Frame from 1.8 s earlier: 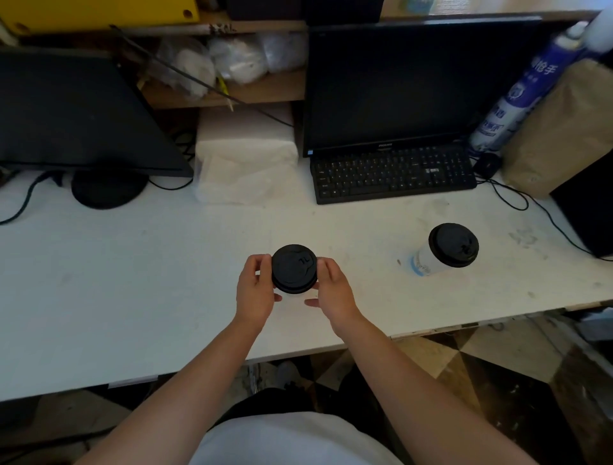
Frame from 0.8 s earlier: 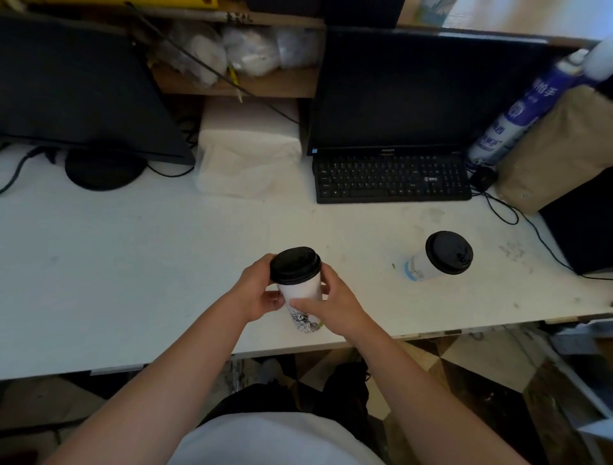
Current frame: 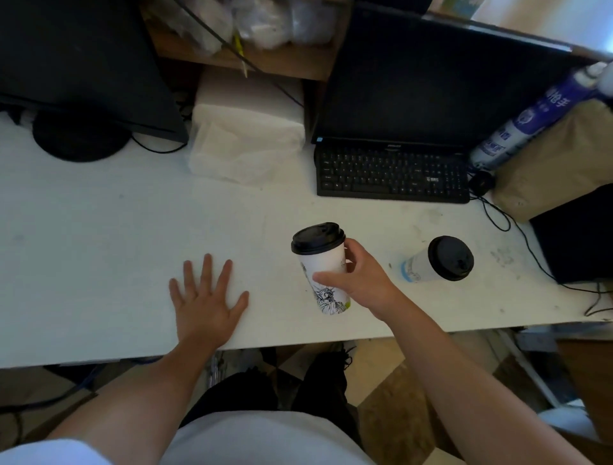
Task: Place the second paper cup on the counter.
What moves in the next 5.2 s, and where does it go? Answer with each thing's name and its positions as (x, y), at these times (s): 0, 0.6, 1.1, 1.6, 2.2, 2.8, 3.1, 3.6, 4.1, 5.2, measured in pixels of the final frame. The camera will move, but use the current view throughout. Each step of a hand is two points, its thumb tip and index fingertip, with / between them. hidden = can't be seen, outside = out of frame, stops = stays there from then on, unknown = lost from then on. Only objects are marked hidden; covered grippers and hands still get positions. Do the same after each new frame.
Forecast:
white paper cup with black lid: (325, 268) (338, 204) (349, 193) (357, 236) (368, 234) (311, 242) (302, 253) (320, 272) (342, 270) (483, 144)
left hand: (244, 292)/(224, 261) (242, 288)/(221, 260) (241, 288)/(221, 260) (242, 288)/(221, 258) (241, 288)/(220, 258) (241, 288)/(221, 260) (240, 288)/(220, 259) (266, 290)/(242, 256) (329, 296)/(335, 254) (460, 180)/(459, 130)
right hand: (314, 274)/(329, 242) (347, 229)/(328, 176) (347, 216)/(316, 185) (344, 254)/(330, 229) (360, 257)/(339, 225) (312, 273)/(316, 213) (290, 281)/(323, 228) (294, 290)/(329, 250) (316, 291)/(352, 258) (468, 174)/(483, 139)

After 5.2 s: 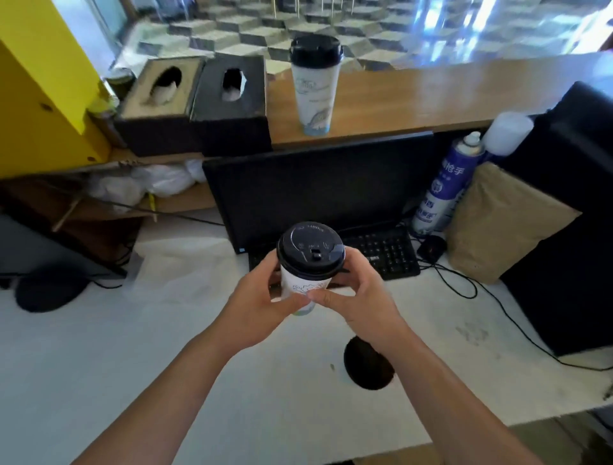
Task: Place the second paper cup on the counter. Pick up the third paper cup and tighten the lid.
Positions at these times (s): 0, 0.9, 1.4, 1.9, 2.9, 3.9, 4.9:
white paper cup with black lid: (308, 266) (408, 83) (391, 72) (384, 79) (381, 90) stops
white paper cup with black lid: (367, 361) (367, 361) (367, 361) (367, 361) (367, 361) (346, 397) (361, 407)
left hand: (309, 297)/(301, 248) (413, 108)/(396, 73) (390, 95)/(376, 67) (383, 109)/(356, 79) (334, 361)/(336, 328) (369, 418)/(357, 368) (374, 432)/(399, 401)
right hand: (308, 293)/(322, 253) (408, 105)/(412, 70) (388, 89)/(394, 60) (384, 104)/(395, 70) (390, 348)/(386, 328) (359, 349)/(361, 384) (355, 339)/(352, 343)

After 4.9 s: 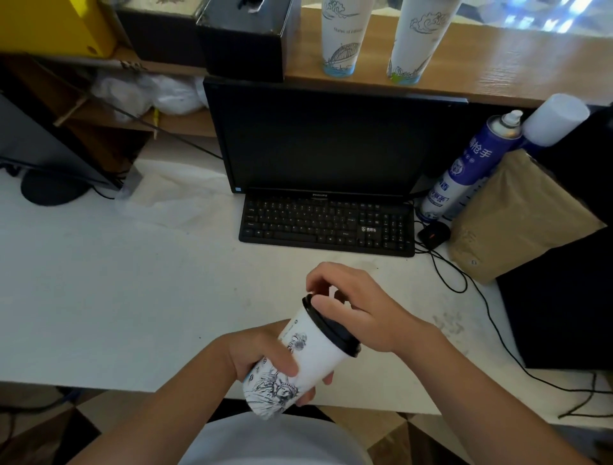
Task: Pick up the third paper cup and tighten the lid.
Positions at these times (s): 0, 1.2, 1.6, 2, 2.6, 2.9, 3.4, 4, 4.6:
white paper cup with black lid: (302, 356) (293, 300) (296, 308) (286, 331) (271, 301) (207, 317) (223, 331) (223, 323) (205, 330)
left hand: (305, 380)/(342, 360) (310, 324)/(298, 266) (309, 343)/(315, 281) (296, 358)/(323, 335) (254, 342)/(264, 292) (181, 364)/(227, 342) (214, 376)/(231, 340) (225, 368)/(241, 330) (208, 361)/(240, 337)
right hand: (312, 291)/(311, 295) (311, 259)/(310, 264) (306, 267)/(301, 263) (305, 275)/(301, 279) (299, 253)/(294, 265) (233, 254)/(233, 267) (247, 263)/(244, 290) (248, 309)/(236, 279) (213, 288)/(226, 287)

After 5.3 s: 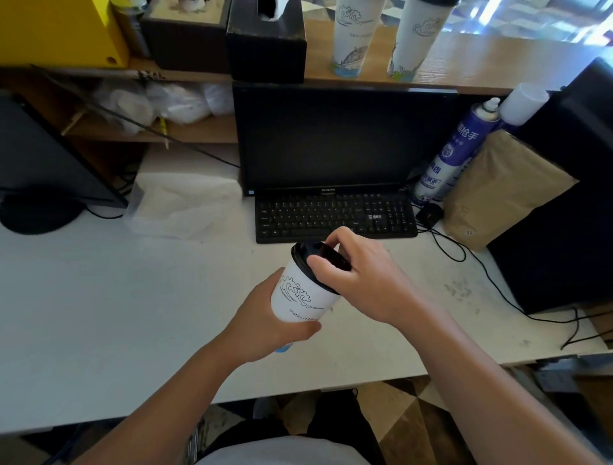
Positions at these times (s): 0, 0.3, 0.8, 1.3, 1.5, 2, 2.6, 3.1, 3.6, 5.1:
white paper cup with black lid: (306, 291) (303, 291) (311, 279) (314, 286) (314, 292) (316, 281) (305, 280) (306, 278) (308, 276) (302, 283)
left hand: (317, 322)/(315, 286) (312, 329)/(316, 292) (317, 322)/(318, 281) (324, 327)/(332, 290) (323, 333)/(334, 292) (311, 304)/(315, 259) (286, 266)/(297, 262) (283, 263)/(296, 261) (284, 267)/(295, 255) (275, 278)/(287, 271)
right hand: (310, 256)/(325, 260) (309, 276)/(319, 255) (311, 279)/(310, 240) (324, 278)/(318, 247) (324, 281)/(314, 248) (316, 295)/(333, 257) (327, 272)/(315, 271) (330, 269)/(316, 271) (331, 270)/(325, 272) (324, 278)/(312, 278)

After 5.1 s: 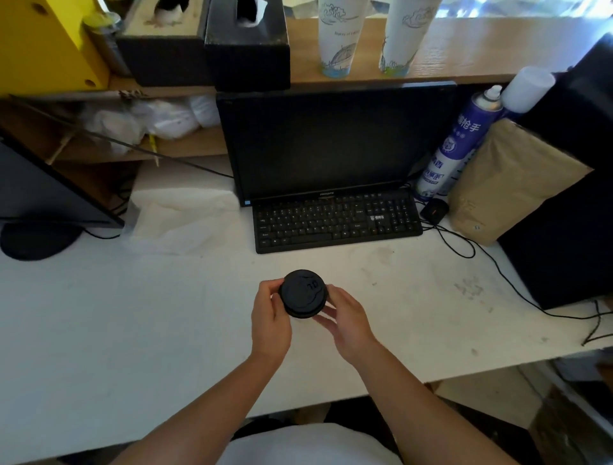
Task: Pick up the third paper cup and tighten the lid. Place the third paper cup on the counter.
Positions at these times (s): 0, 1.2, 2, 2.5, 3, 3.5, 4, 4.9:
white paper cup with black lid: (304, 294) (291, 316) (321, 297) (329, 240) (304, 241) (314, 241) (297, 258) (306, 274)
left hand: (276, 292)/(287, 284) (262, 305)/(275, 300) (249, 349)/(225, 325) (248, 349)/(224, 324) (247, 350)/(224, 324) (247, 350)/(224, 325) (248, 347)/(224, 323) (326, 286)/(303, 249)
right hand: (326, 288)/(314, 288) (287, 311)/(297, 288) (312, 327)/(318, 277) (329, 263)/(296, 235) (309, 266)/(280, 243) (312, 269)/(285, 239) (288, 280)/(303, 237) (301, 286)/(317, 257)

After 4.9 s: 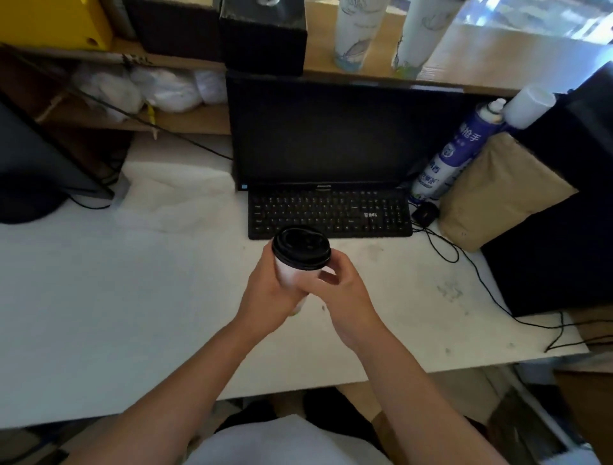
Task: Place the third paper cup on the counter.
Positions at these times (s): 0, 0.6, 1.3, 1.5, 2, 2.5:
white paper cup with black lid: (300, 266) (375, 211) (451, 156) (493, 99) outside (499, 24)
left hand: (319, 279)/(300, 241) (358, 225)/(369, 194) (447, 181)/(445, 139) (487, 120)/(488, 77) (506, 22)/outside (485, 43)/(485, 4)
right hand: (295, 277)/(312, 250) (393, 230)/(399, 201) (458, 172)/(469, 138) (498, 114)/(515, 76) (531, 1)/outside (496, 37)/(520, 13)

